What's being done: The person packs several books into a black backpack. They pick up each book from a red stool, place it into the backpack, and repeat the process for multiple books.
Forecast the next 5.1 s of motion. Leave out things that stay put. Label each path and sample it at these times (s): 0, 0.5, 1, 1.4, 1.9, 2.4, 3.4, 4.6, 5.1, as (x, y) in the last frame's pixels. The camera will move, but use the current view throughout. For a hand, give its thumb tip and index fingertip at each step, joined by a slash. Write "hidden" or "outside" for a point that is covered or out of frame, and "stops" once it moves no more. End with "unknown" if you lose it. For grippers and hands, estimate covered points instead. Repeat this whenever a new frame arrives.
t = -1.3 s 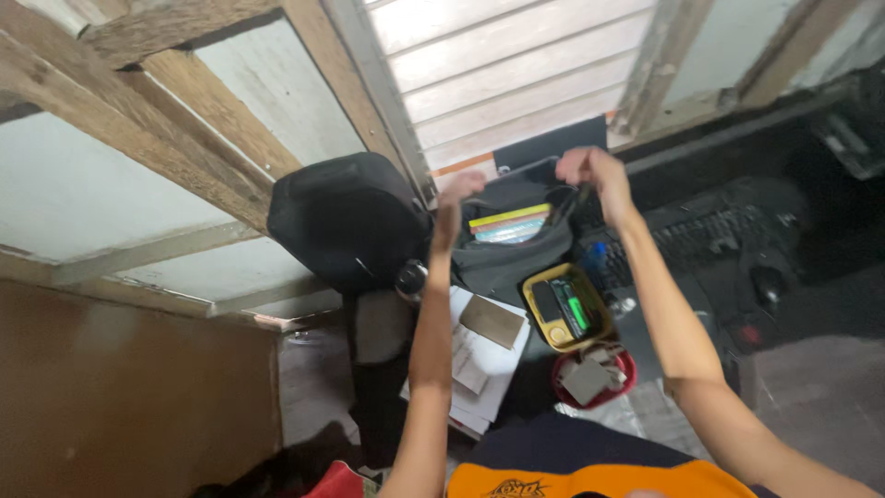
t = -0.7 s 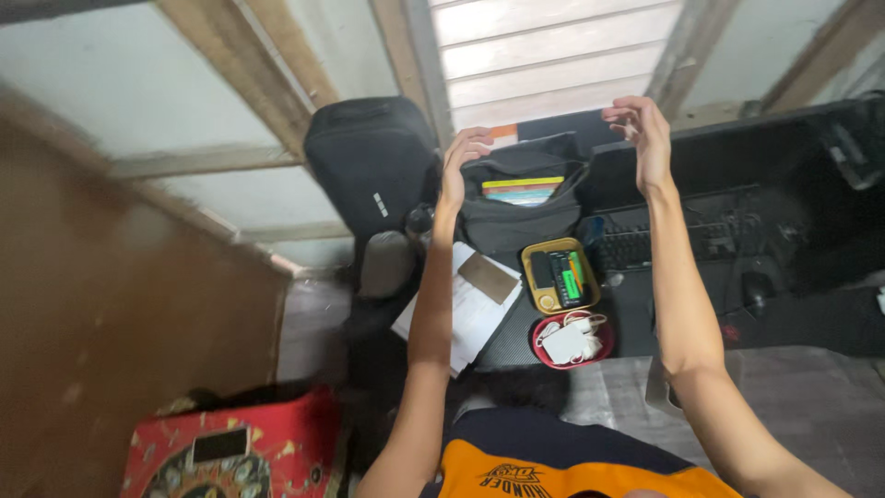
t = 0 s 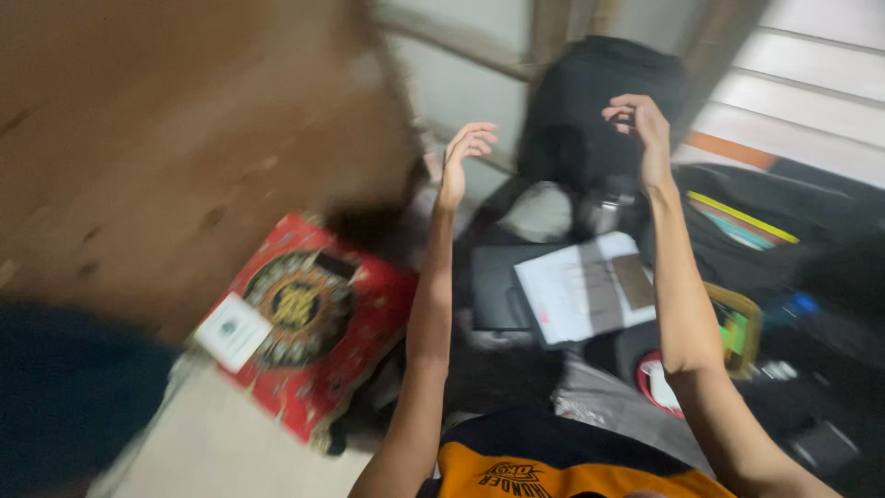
white paperback book, The Psychology of Money: (232, 331) (232, 331) (232, 331) (232, 331) (247, 302) (243, 301) (296, 197) outside outside
left hand: (471, 134)/(492, 129) (210, 248)/(238, 233) (106, 351)/(132, 331) (101, 352)/(127, 329) (91, 378)/(112, 355) (93, 384)/(118, 356) (190, 228)/(230, 218) (810, 187)/(831, 209) (836, 164)/(835, 174)
right hand: (646, 104)/(618, 103) (330, 152)/(316, 160) (185, 213)/(182, 225) (186, 254)/(192, 256) (258, 302)/(280, 289) (253, 305)/(258, 300) (314, 200)/(311, 189) outside outside

